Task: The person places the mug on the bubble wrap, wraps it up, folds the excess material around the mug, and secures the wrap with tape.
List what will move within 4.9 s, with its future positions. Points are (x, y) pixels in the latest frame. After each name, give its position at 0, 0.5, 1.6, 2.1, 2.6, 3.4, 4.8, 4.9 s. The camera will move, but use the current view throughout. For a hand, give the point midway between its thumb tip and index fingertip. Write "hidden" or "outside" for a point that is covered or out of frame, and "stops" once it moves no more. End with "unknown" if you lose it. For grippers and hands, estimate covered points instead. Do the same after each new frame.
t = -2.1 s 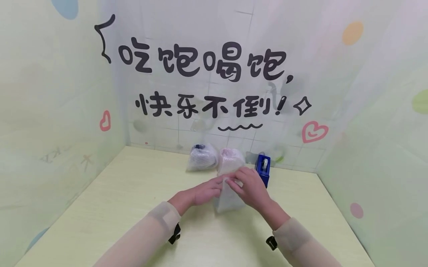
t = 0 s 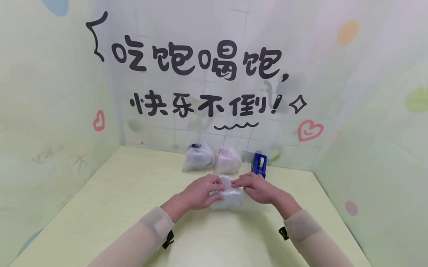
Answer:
left hand: (218, 194) (212, 184) (216, 187) (216, 187) (217, 187) (217, 188) (218, 191) (218, 192)
right hand: (233, 186) (225, 195) (219, 228) (221, 197) (225, 190) (226, 191) (226, 187) (226, 187)

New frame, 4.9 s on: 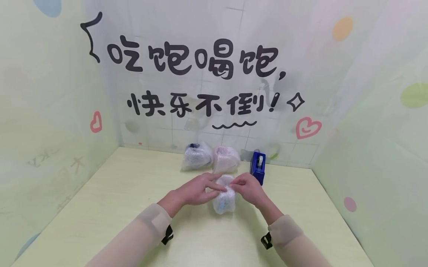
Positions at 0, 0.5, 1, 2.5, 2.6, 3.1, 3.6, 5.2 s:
strip of clear tape: hidden hidden hidden hidden hidden (257, 167) (256, 171) (252, 195)
right hand: (224, 187) (224, 185) (225, 187) (255, 166) (255, 165) (252, 168) (251, 173) (243, 203)

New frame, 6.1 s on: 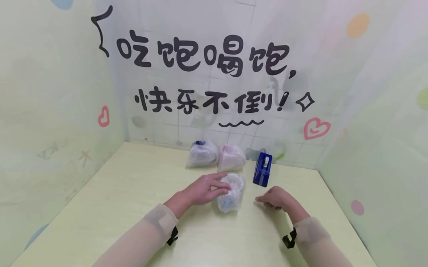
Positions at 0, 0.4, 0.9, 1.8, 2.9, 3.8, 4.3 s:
strip of clear tape: (257, 197) (259, 185) (259, 185) (259, 193) (233, 169) (232, 173) (231, 175)
right hand: (254, 199) (255, 177) (255, 179) (254, 179) (229, 161) (227, 161) (225, 166)

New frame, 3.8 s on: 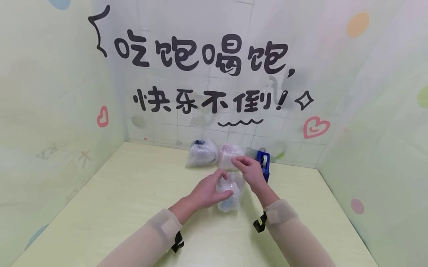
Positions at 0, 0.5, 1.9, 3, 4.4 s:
mug in bubble wrap: (229, 193) (229, 193) (230, 193) (230, 193) (224, 185)
strip of clear tape: (231, 172) (230, 174) (230, 181) hidden hidden
left hand: (224, 186) (226, 189) (227, 189) (226, 188) (210, 182)
right hand: (226, 160) (224, 165) (224, 174) (228, 170) (231, 183)

